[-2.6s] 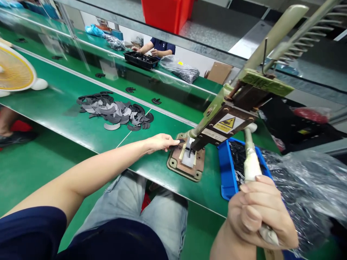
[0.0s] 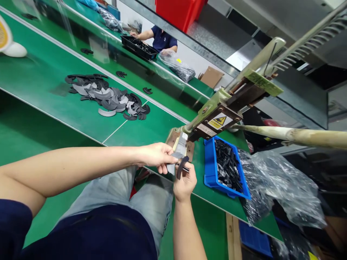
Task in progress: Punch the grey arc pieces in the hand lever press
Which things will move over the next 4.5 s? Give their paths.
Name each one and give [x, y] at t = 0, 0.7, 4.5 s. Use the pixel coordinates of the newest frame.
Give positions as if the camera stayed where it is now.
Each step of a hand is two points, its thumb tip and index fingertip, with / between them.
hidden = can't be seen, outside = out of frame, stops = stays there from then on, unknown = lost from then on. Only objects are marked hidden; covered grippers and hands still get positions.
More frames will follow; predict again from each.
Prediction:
pile of grey arc pieces: [107, 96] [107, 96] [147, 116]
left hand: [185, 163]/[172, 161] [183, 166]/[166, 165] [143, 104]/[140, 104]
right hand: [177, 167]/[179, 164] [177, 175]/[178, 170] [196, 171]/[196, 171]

